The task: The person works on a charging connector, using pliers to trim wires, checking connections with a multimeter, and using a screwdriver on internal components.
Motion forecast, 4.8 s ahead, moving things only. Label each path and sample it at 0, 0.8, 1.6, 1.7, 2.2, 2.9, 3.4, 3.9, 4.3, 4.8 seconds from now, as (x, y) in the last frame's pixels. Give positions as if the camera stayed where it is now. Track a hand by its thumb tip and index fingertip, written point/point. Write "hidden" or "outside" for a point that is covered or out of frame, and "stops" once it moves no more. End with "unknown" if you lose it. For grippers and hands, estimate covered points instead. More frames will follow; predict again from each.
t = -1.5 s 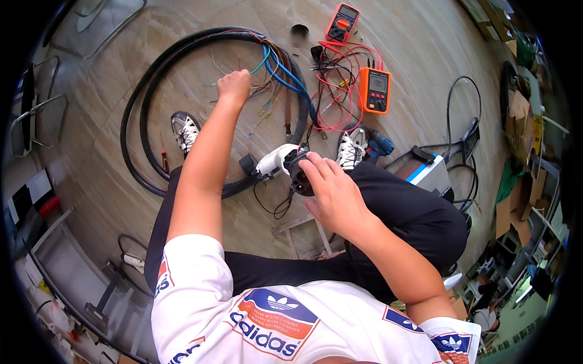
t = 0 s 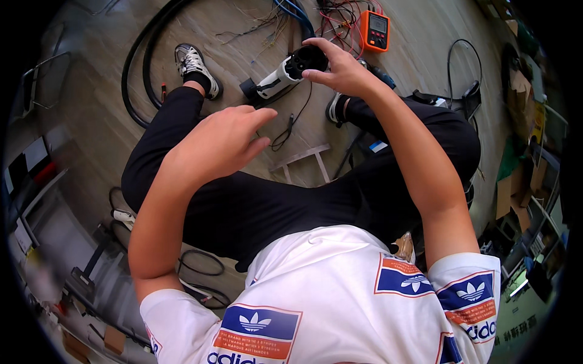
white and black charging connector: (293, 69) (293, 65) (292, 64) (294, 63) (302, 60) (298, 57) stops
left hand: (261, 139)/(271, 112) (277, 143)/(284, 118) (282, 124)/(287, 94) (286, 113)/(294, 78) (289, 108)/(307, 69) (298, 91)/(316, 63) (296, 101)/(315, 63) (301, 108)/(311, 61) (305, 111)/(307, 63) (305, 110)/(304, 64)
right hand: (305, 74)/(306, 42) (305, 79)/(305, 42) (304, 82)/(304, 40) (304, 82)/(303, 40) (306, 82)/(304, 41) (314, 76)/(314, 39) (322, 60)/(314, 41) stops

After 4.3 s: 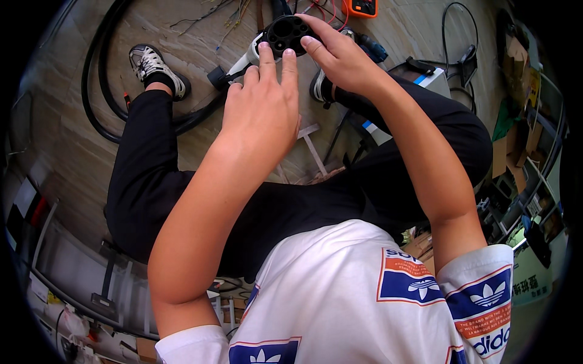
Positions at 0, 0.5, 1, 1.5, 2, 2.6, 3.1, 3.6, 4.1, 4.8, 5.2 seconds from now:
white and black charging connector: (278, 39) (275, 41) (275, 41) (276, 40) (275, 41) (275, 40) (268, 46) (271, 48) (270, 49) (268, 45) (268, 44)
left hand: (289, 112)/(284, 52) (289, 111)/(280, 54) (289, 110)/(279, 54) (288, 111)/(278, 54) (288, 111)/(281, 54) (285, 113)/(280, 54) (275, 119)/(276, 57) (272, 125)/(282, 66) (270, 123)/(281, 65) (270, 120)/(278, 59) (270, 120)/(277, 59)
right hand: (302, 40)/(297, 18) (299, 44)/(295, 21) (295, 52)/(296, 21) (295, 51)/(295, 21) (297, 45)/(295, 20) (298, 51)/(298, 21) (297, 51)/(296, 27) (303, 50)/(300, 31) (300, 47)/(299, 31) (292, 48)/(295, 27) (292, 47)/(294, 26)

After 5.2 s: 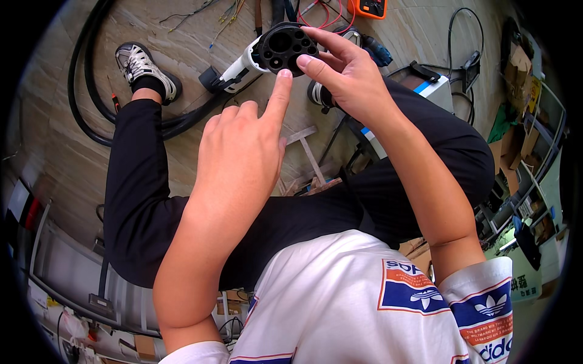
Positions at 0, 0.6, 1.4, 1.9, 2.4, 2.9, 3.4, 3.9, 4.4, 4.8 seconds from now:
white and black charging connector: (270, 54) (270, 54) (266, 53) (265, 54) (267, 53) (270, 64) (274, 65) (279, 68) stops
black test clip with lead: (269, 108) (269, 108) (269, 108) (263, 105) (248, 129) (249, 85) (273, 85) (289, 75) (300, 76) (299, 69)
left hand: (270, 141)/(281, 75) (273, 137)/(283, 79) (223, 127)/(227, 120) (276, 121)/(272, 113) (245, 136)/(239, 114) (254, 96)/(246, 77) (261, 99)/(241, 87) (270, 94)/(243, 94) (276, 91)/(245, 98) (303, 85)/(257, 68)
right hand: (298, 61)/(300, 33) (299, 65)/(301, 35) (286, 55)/(295, 21) (290, 62)/(299, 24) (280, 56)/(290, 20) (285, 70)/(293, 32) (283, 74)/(291, 34) (283, 81)/(289, 41) (280, 82)/(285, 43) (282, 78)/(290, 39)

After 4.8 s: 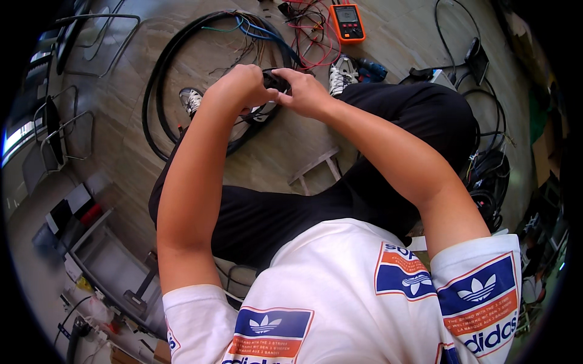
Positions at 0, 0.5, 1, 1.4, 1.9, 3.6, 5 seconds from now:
white and black charging connector: (271, 91) (261, 92) (262, 89) (261, 91) (250, 90) (264, 89) (259, 82)
black test clip with lead: (270, 84) (273, 96) (304, 102) (309, 106) (304, 117) (274, 99) (280, 108)
thin black wire: (224, 68) (224, 68) (224, 68) (224, 68) (224, 68) (243, 71) (245, 72)
left hand: (276, 93)/(253, 90) (206, 78)/(208, 81) (239, 93)/(239, 93) (175, 63)/(175, 59) (207, 86)/(209, 81) (233, 80)/(234, 83) (229, 50)/(236, 50)
right hand: (272, 95)/(274, 71) (279, 95)/(279, 72) (286, 101)/(277, 69) (307, 78)/(275, 77) (262, 109)/(260, 111) (253, 99)/(228, 70) (248, 92)/(253, 87)

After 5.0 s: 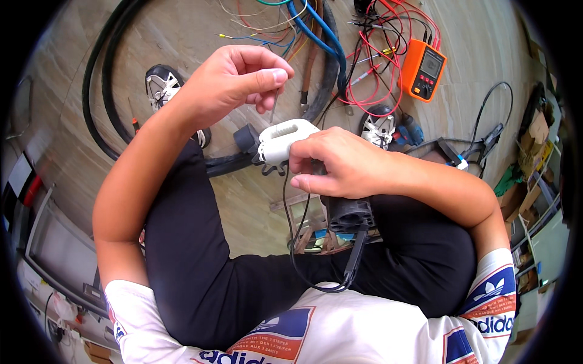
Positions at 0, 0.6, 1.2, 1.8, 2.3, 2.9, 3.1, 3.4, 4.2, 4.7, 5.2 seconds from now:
white and black charging connector: (319, 169) (328, 168) (327, 157) (318, 148) (294, 136) (306, 139) (308, 139) (311, 139) (314, 143) stops
black test clip with lead: (356, 255) (350, 253) (309, 207) (284, 195) (241, 176) (270, 185) (269, 187) (274, 191) (279, 198) stops
red test clip with lead: (385, 1) (385, 1) (385, 1) (385, 1) (385, 1) (391, 3) (395, 58) (370, 82) (369, 85) (365, 87) (363, 88)
thin black wire: (275, 102) (299, 69) hidden hidden hidden hidden hidden (345, 73) (351, 81) (348, 82) (346, 82)
left hand: (282, 77)/(291, 76) (284, 75)/(282, 70) (334, 102)/(339, 79) (333, 101)/(331, 73) (314, 78)/(320, 71) (331, 76)/(331, 73) (332, 73)/(329, 75) (340, 76)/(334, 75) (342, 81)/(354, 81) stops
right hand: (299, 185)/(305, 171) (309, 186)/(315, 177) (340, 131)/(326, 138) (376, 78)/(374, 73) (390, 42)/(393, 42) (392, 14)/outside (400, 75)/(394, 47) (384, 102)/(378, 73) (374, 98)/(373, 70) (371, 101)/(369, 72) (371, 102)/(367, 74)

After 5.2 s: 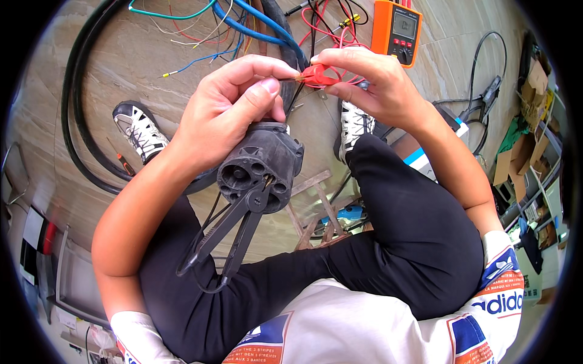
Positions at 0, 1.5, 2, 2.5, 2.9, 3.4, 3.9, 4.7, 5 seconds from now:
black test clip with lead: (233, 230) (221, 226) (217, 216) (209, 219) stops
red test clip with lead: (318, 76) (307, 62) (307, 62) (301, 63) stops
thin black wire: (288, 80) (286, 86) (281, 88) (276, 88) stops
left hand: (276, 84)/(294, 75) (274, 91)/(279, 89) (271, 92)/(273, 88) (266, 92)/(266, 88) (265, 91)/(265, 87) (268, 93)/(269, 88) stops
right hand: (332, 89)/(317, 60) (383, 42)/(391, 20) (385, 59)/(396, 48) (408, 44)/(410, 44) (397, 59)/(404, 44) (403, 64)/(404, 48) (401, 64)/(401, 52) stops

